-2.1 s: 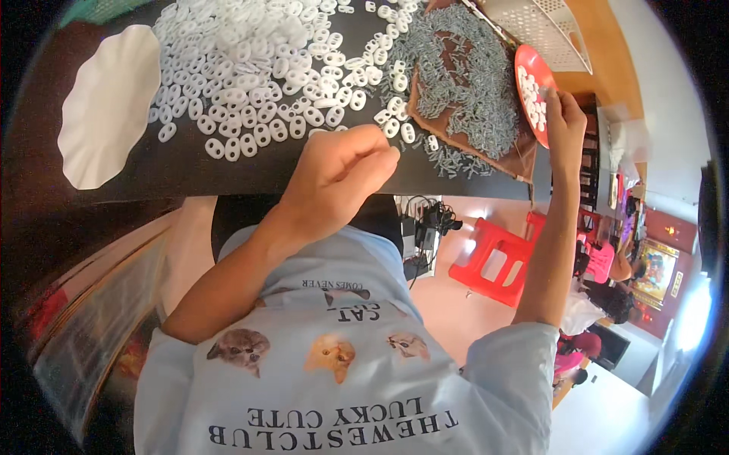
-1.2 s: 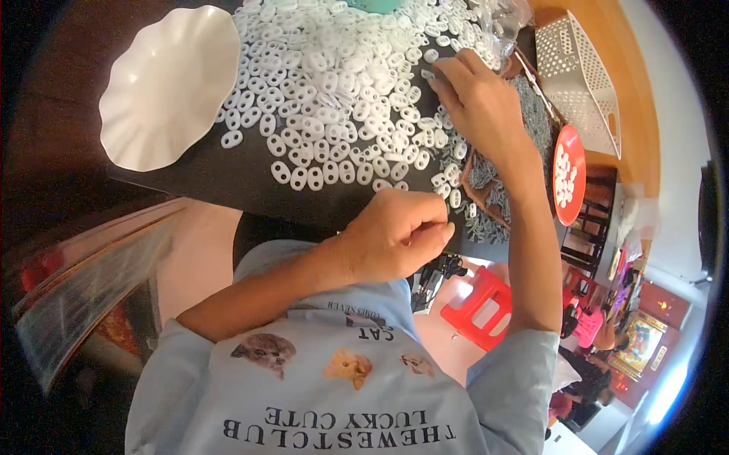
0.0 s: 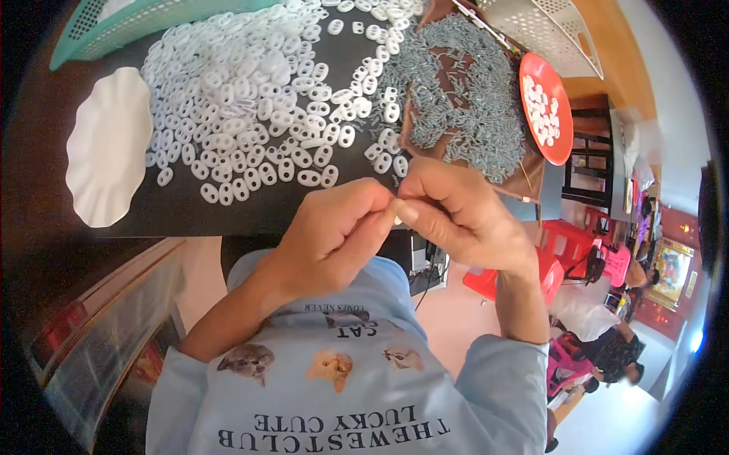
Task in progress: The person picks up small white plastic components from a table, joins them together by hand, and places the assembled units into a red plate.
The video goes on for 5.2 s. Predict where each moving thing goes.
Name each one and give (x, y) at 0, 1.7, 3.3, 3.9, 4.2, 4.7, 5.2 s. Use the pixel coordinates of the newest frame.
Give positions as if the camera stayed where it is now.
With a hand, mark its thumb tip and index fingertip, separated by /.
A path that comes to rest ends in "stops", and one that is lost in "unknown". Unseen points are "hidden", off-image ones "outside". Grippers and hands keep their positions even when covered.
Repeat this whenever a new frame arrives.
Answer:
white plastic ring insert: (396, 217) (381, 191) (377, 182) (376, 182) (377, 182) (381, 189) (377, 191)
small grey spring: hidden hidden hidden hidden (397, 159) (392, 183) (398, 182)
left hand: (385, 219)/(382, 221) (366, 181)/(395, 173) (358, 175)/(388, 169) (357, 174)/(384, 169) (358, 175)/(388, 171) (361, 181)/(378, 196) (359, 184)/(377, 199)
right hand: (402, 212)/(412, 203) (429, 162)/(432, 153) (404, 170)/(395, 156) (406, 172)/(396, 155) (408, 166)/(413, 153) (403, 190)/(414, 176) (420, 186)/(416, 173)

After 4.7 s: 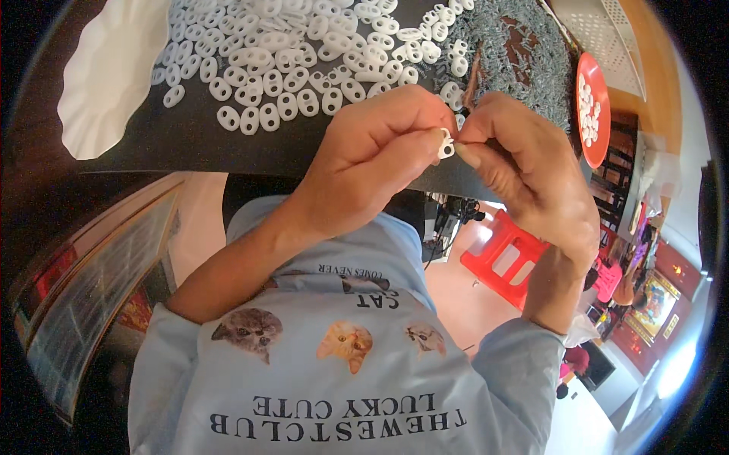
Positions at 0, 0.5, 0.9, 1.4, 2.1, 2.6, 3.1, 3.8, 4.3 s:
white plastic ring insert: (445, 144) (443, 145) (446, 153) (445, 148) (447, 160) (450, 153) (448, 146) stops
left hand: (425, 131)/(438, 152) (425, 132)/(439, 155) (428, 141)/(440, 161) (426, 139)/(439, 158) (432, 150)/(432, 171) (436, 142)/(439, 160) (434, 139)/(436, 154) (432, 138)/(428, 152) (430, 142)/(426, 161)
right hand: (467, 150)/(482, 138) (479, 151)/(480, 136) (480, 151)/(482, 135) (487, 152)/(500, 147) (467, 161)/(476, 148) (472, 137)/(476, 134) (464, 131)/(468, 134) (459, 133)/(459, 140) (459, 133)/(456, 136)

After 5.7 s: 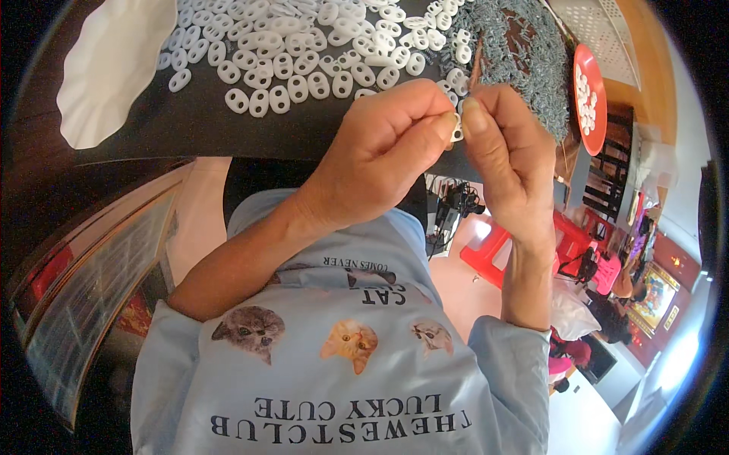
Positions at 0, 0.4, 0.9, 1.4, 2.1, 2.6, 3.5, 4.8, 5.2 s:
white plastic ring insert: (457, 130) (457, 129) (456, 132) (458, 134) (458, 131) (457, 130) (448, 123) (452, 117) (450, 114)
left hand: (447, 124)/(440, 139) (445, 123)/(440, 143) (447, 125)/(440, 146) (449, 123)/(448, 143) (448, 123)/(448, 144) (446, 115)/(447, 137) (436, 108)/(438, 132) (436, 108)/(440, 128) (433, 105)/(441, 124)
right hand: (466, 108)/(468, 124) (473, 121)/(466, 129) (465, 117)/(463, 130) (474, 127)/(467, 136) (477, 122)/(465, 134) (472, 112)/(468, 115) (497, 82)/(487, 81) outside outside

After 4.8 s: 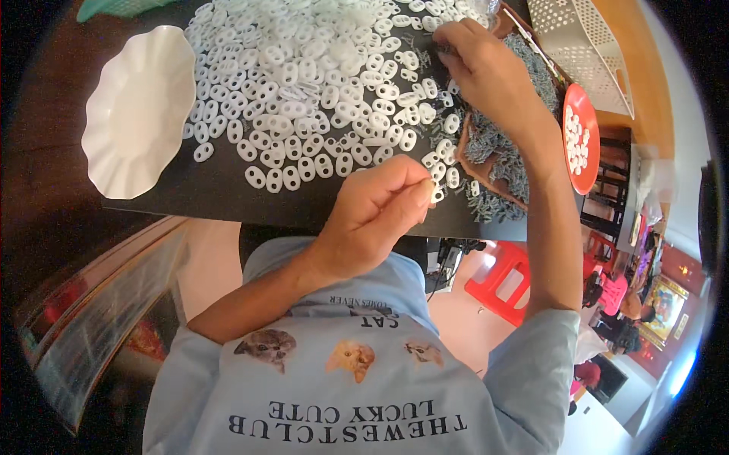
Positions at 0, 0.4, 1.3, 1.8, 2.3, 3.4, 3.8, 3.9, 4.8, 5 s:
white oval plastic shell: hidden hidden hidden hidden (410, 30) (464, 96) (460, 152) (452, 156) (453, 182) (454, 180)
right hand: (448, 54)/(445, 38) (441, 42)/(441, 34) (466, 121)/(463, 117) (446, 16)/(436, 5) (426, 27)/(416, 15) (466, 97)/(454, 95) (465, 152)/(453, 133) (464, 153)/(454, 146) (463, 172)/(459, 181) (463, 171)/(459, 179)

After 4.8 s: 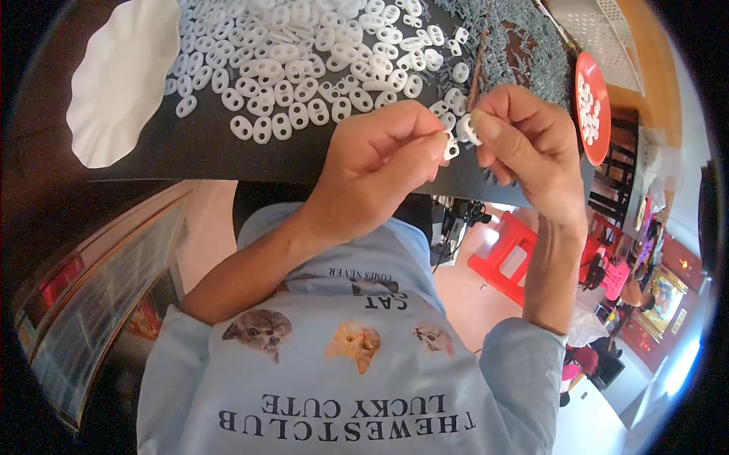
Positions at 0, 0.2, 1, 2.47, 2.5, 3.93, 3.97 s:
white plastic ring insert: (451, 148) (452, 147) (452, 149) (461, 164) (462, 165) hidden hidden
white oval plastic shell: (468, 129) (468, 127) (459, 137) (469, 162) (470, 163) hidden hidden
left hand: (433, 138)/(440, 155) (436, 140)/(440, 156) (440, 139)/(443, 156) (448, 149)/(447, 165) (449, 149)/(447, 165) (439, 159)/(422, 180) (439, 158)/(422, 180)
right hand: (479, 117)/(474, 129) (479, 116)/(474, 127) (467, 128)/(467, 144) (453, 184)/(469, 146) (454, 183)/(468, 148) (423, 189)/(453, 166) (423, 188)/(454, 167)

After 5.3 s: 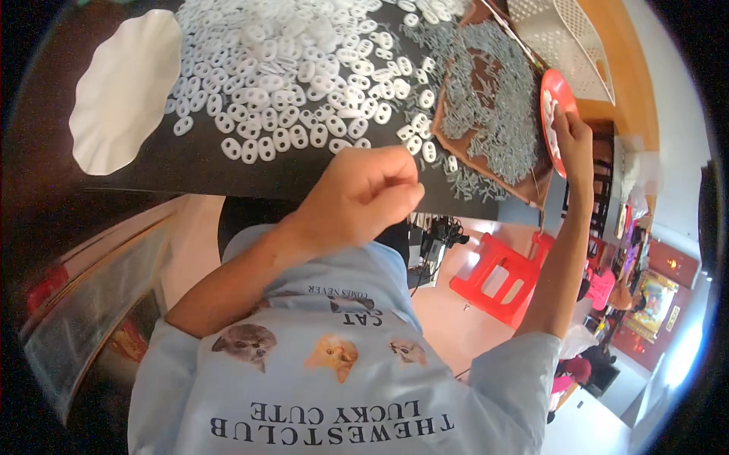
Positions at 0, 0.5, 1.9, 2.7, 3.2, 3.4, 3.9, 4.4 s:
white plastic ring insert: hidden (421, 5) hidden hidden hidden (400, 129) (417, 184) (413, 185)
left hand: (414, 192)/(401, 201) (416, 194)/(400, 201) (441, 178)/(436, 181) (428, 108)/(411, 135) (405, 91)/(396, 117) (399, 120)/(389, 136) (411, 180)/(396, 196) (405, 179)/(390, 197)
right hand: (556, 104)/(553, 118) (421, 8)/outside (458, 166)/(453, 172) (481, 78)/(486, 84) (490, 72)/(491, 68) (508, 84)/(507, 81) (506, 76)/(508, 68) (501, 76)/(497, 64)

